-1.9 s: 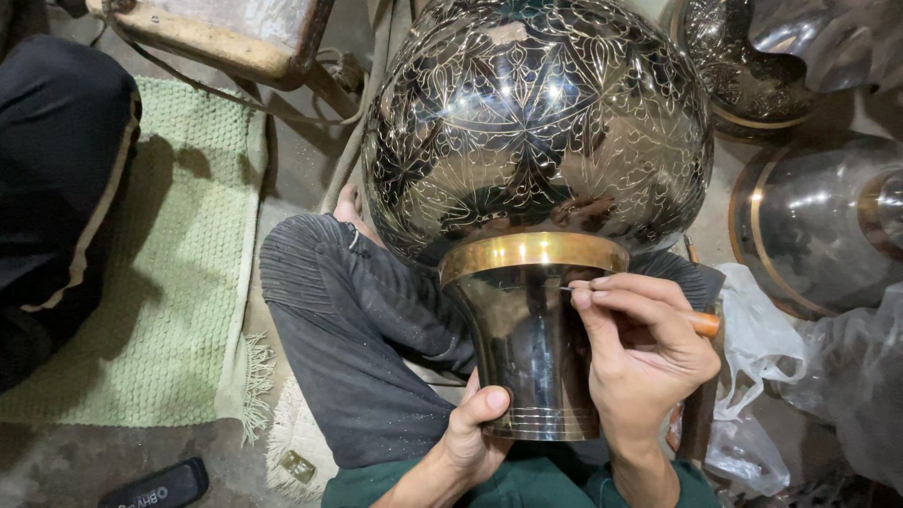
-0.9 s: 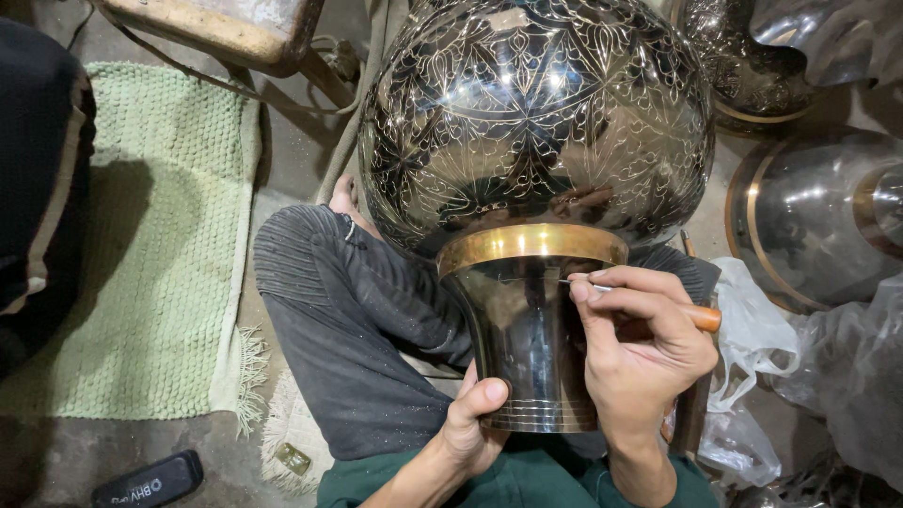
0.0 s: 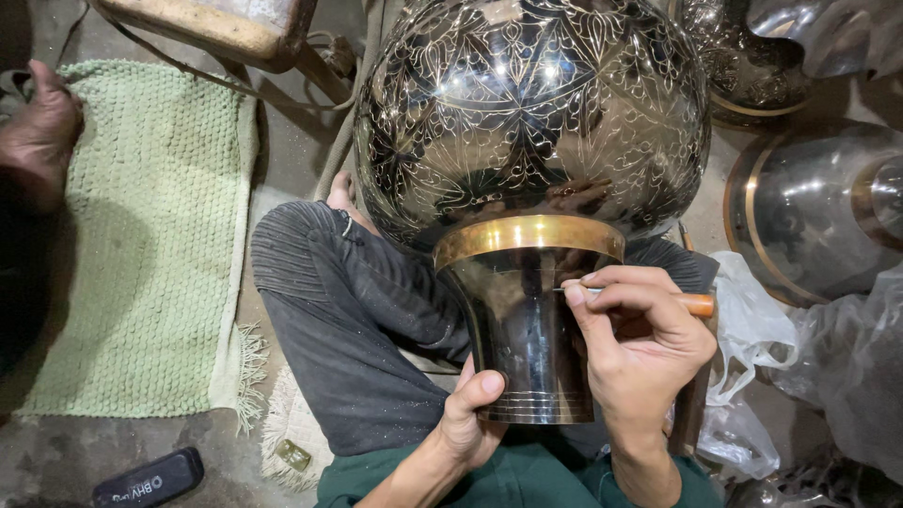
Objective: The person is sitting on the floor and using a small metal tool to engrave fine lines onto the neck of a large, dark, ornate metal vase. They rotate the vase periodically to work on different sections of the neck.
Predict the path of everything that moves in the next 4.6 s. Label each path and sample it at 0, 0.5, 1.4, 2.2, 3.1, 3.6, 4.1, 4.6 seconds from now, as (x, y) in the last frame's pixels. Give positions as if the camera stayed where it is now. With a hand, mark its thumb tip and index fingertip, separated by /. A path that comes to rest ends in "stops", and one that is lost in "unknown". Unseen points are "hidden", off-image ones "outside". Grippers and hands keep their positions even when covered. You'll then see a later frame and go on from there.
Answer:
orange-handled engraving tool: (638, 298) (636, 301) (638, 330) (640, 366) hidden hidden (748, 135) (734, 179)
left hand: (497, 377)/(518, 329) (498, 374)/(520, 330) (498, 370)/(522, 326) (501, 367)/(524, 328) (384, 270)/(370, 237) (346, 147)/(378, 120) (361, 161)/(374, 136) (356, 158)/(381, 145)
right hand: (572, 288)/(591, 300) (571, 295)/(591, 308) (575, 329)/(593, 340) (582, 370)/(600, 381) (725, 180)/(711, 175) (705, 118)/(671, 140) (737, 125)/(703, 152) (736, 135)/(692, 129)

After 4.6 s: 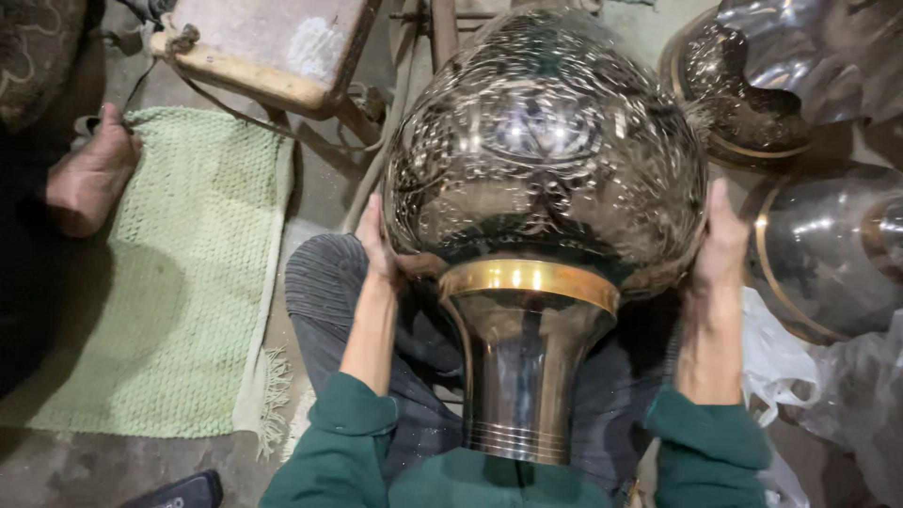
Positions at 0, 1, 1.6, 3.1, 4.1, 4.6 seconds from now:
orange-handled engraving tool: (718, 226) (687, 322) (653, 321) (646, 359) (628, 389) (642, 338)
left hand: (369, 196)/(392, 184) (384, 198)/(417, 190) (368, 189)/(399, 183) (482, 370)/(537, 371) (500, 405)/(525, 375) (502, 396)/(527, 373)
right hand: (719, 185)/(679, 177) (645, 306)/(683, 257) (628, 315)/(648, 276) (601, 367)/(628, 335) (582, 391)/(604, 371) (587, 332)/(605, 313)

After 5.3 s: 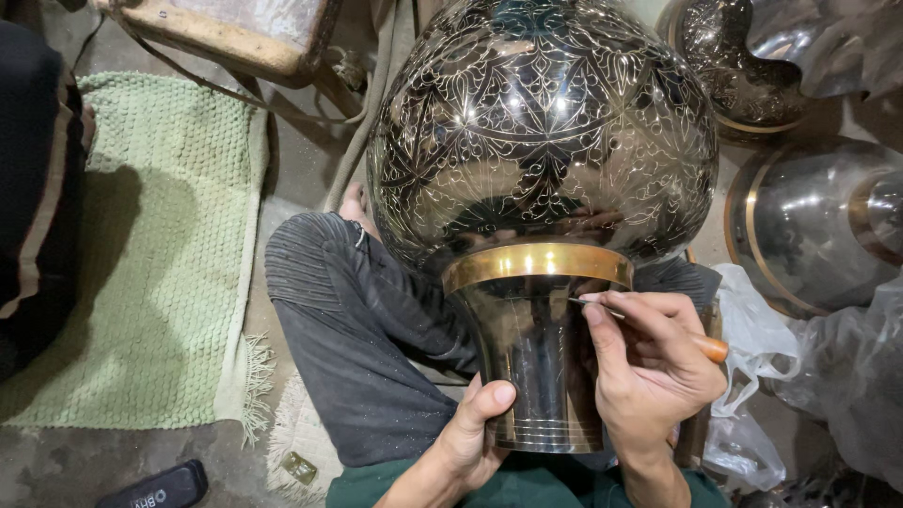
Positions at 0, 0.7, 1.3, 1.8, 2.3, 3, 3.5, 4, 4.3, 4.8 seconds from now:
orange-handled engraving tool: (650, 325) (648, 326) (652, 325) (650, 326) (651, 331) (650, 344) (650, 357) (652, 376) (653, 389) (653, 412)
right hand: (593, 306)/(612, 293) (585, 305)/(593, 307) (588, 305)/(598, 310) (586, 310)/(594, 312) (585, 319)/(595, 323) (586, 338)/(595, 341) (589, 351)/(599, 358) (593, 371)/(601, 376) (594, 386)/(603, 395) (594, 408)/(604, 420)

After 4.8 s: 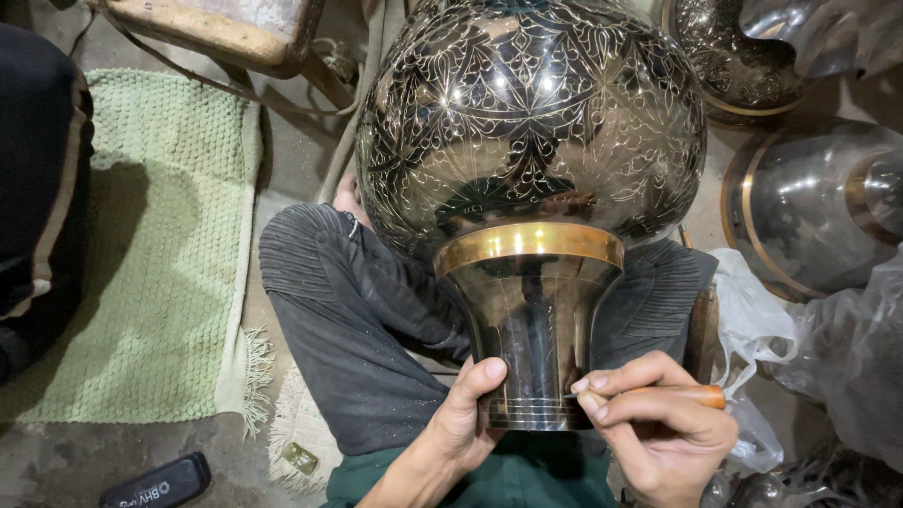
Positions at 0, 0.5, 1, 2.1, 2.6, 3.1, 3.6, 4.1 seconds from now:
orange-handled engraving tool: (646, 397) (649, 393) hidden (724, 264) (637, 286) (628, 287) stops
left hand: (498, 362)/(528, 345) (495, 364)/(526, 348) (359, 165)/(350, 125) (376, 269)/(389, 244) (462, 347)/(521, 365) (478, 384)/(520, 353) (478, 383)/(521, 353) (481, 384)/(520, 360)
right hand: (588, 394)/(598, 405) (591, 401)/(605, 410) (661, 165)/(649, 152) (652, 257)/(692, 223) (575, 280)/(589, 265) (563, 284)/(570, 282) stops

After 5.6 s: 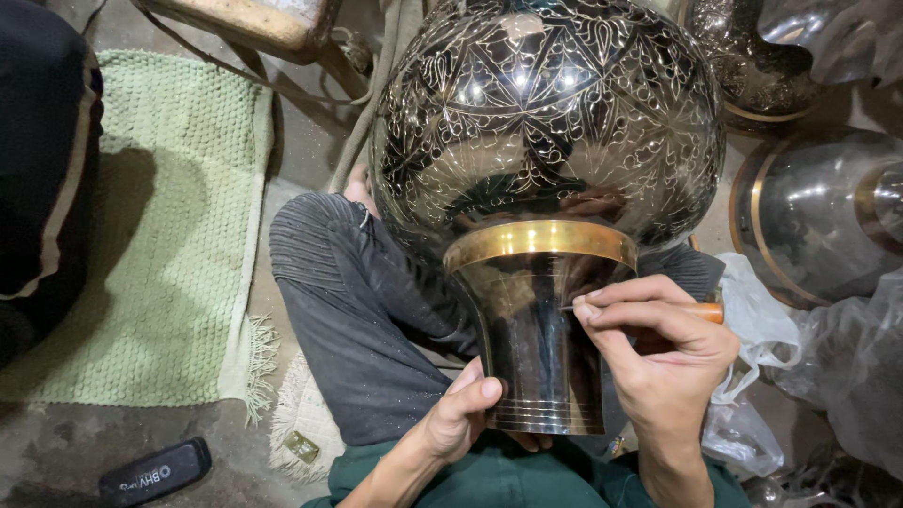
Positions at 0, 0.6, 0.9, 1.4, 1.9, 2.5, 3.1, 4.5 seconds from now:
orange-handled engraving tool: (643, 310) (643, 323) (643, 330) (644, 354) (644, 353) (646, 375) (671, 372) (753, 160)
left hand: (494, 380)/(533, 359) (493, 380)/(534, 355) (494, 381)/(534, 356) (494, 382)/(538, 356) (495, 380)/(532, 353) (496, 377)/(532, 356) (489, 381)/(521, 354) (354, 154)/(378, 125)
right hand: (581, 309)/(592, 310) (583, 324)/(591, 324) (582, 332)/(591, 333) (585, 358)/(593, 361) (582, 353)/(592, 353) (586, 381)/(595, 385) (624, 389)/(640, 378) (733, 153)/(706, 139)

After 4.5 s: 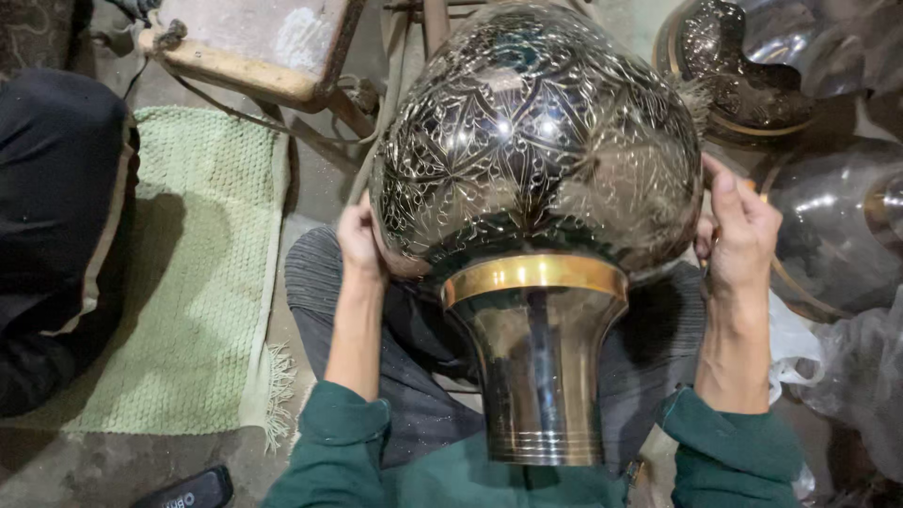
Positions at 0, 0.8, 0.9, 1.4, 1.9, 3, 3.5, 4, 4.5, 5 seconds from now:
large dark engraved metal vase: (536, 200) (542, 205) (536, 199) (536, 203) (536, 205) (535, 211) (522, 212) (519, 215) (515, 223) (513, 226)
orange-handled engraving tool: (748, 188) (695, 258) (687, 269) (635, 340) (705, 317) (649, 331) (636, 331) (631, 331) (625, 333) (624, 337)
left hand: (363, 193)/(385, 165) (363, 183)/(402, 169) (367, 205)/(378, 181) (497, 434)/(481, 419) (496, 445)/(478, 426) (482, 424)/(467, 421) (474, 435)/(451, 422) (489, 442)/(447, 424) (463, 416)/(447, 423) (461, 419)/(450, 423)
right hand: (725, 182)/(701, 167) (722, 182)/(698, 168) (716, 187)/(698, 166) (599, 330)/(655, 281) (672, 315)/(701, 305) (603, 320)/(621, 319) (587, 319)/(603, 331) (585, 319)/(600, 332) (579, 321)/(593, 334) (575, 323)/(591, 337)

